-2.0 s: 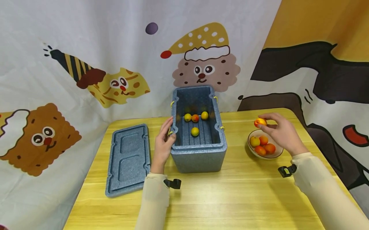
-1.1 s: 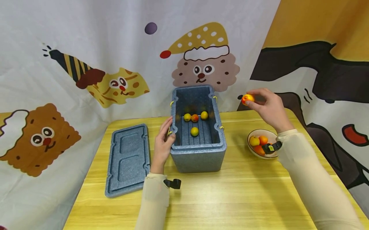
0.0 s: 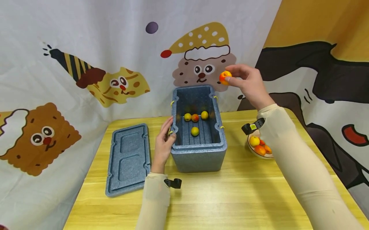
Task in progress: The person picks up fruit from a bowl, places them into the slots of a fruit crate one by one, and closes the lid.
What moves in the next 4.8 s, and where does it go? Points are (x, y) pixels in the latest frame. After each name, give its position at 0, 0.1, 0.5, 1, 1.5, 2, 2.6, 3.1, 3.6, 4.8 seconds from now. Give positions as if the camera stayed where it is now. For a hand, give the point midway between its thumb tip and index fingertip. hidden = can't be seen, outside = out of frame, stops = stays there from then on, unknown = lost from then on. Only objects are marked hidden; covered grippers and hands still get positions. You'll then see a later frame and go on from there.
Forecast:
red and yellow round peach: (225, 78) (222, 78) (212, 80) (200, 84) (198, 88) (200, 92) (200, 123) hidden hidden hidden
right hand: (227, 73) (224, 74) (211, 77) (199, 81) (197, 86) (199, 90) (200, 90) (206, 88) (222, 87) (263, 114)

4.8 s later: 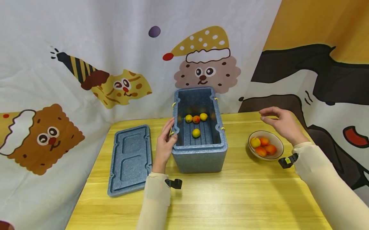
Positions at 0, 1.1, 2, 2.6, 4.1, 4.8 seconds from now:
red and yellow oval fruit: (264, 141) (264, 141) (263, 143) (263, 142) (257, 118) (235, 100)
right hand: (263, 115) (266, 142) (264, 144) (264, 143) (258, 119) (236, 99)

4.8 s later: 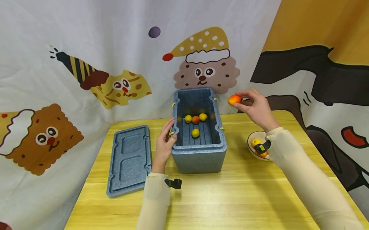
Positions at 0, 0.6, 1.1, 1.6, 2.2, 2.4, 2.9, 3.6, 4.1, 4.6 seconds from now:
red and yellow oval fruit: (235, 100) (215, 92) (207, 90) (203, 89) (200, 92) (186, 127) stops
right hand: (236, 99) (216, 92) (207, 91) (203, 88) (201, 92) (201, 92) (203, 92) (227, 91) (241, 100) (253, 115)

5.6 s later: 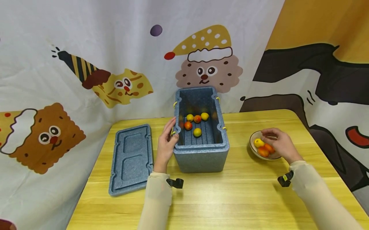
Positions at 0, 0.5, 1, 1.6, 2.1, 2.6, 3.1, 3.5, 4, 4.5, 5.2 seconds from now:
small yellow fruit: (259, 143) (259, 143) (258, 143) (258, 143) (258, 143) (259, 138) (257, 121) (251, 107) (239, 95) (225, 90) (209, 92)
right hand: (264, 135) (260, 142) (258, 143) (257, 143) (257, 143) (259, 138) (258, 121) (251, 107) (238, 95) (223, 90) (207, 93)

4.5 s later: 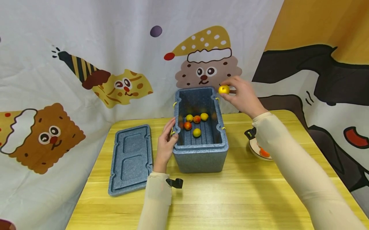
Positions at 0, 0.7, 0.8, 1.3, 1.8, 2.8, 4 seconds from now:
small yellow fruit: (224, 90) (209, 93) (208, 94) (203, 96) (199, 125) stops
right hand: (222, 90) (206, 94) (205, 95) (201, 97) (200, 99) (204, 97) (249, 109)

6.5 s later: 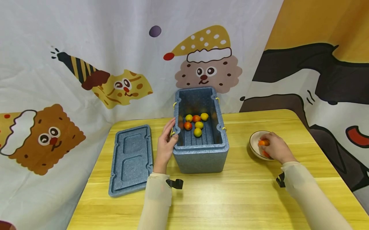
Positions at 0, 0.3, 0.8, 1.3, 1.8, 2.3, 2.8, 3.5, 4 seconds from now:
orange oval fruit: (264, 142) (264, 143) (263, 143) (266, 137) (260, 126) (250, 107) (232, 90) (205, 81) (194, 81)
right hand: (262, 144) (262, 144) (262, 144) (264, 137) (258, 126) (248, 107) (230, 90) (203, 81) (191, 82)

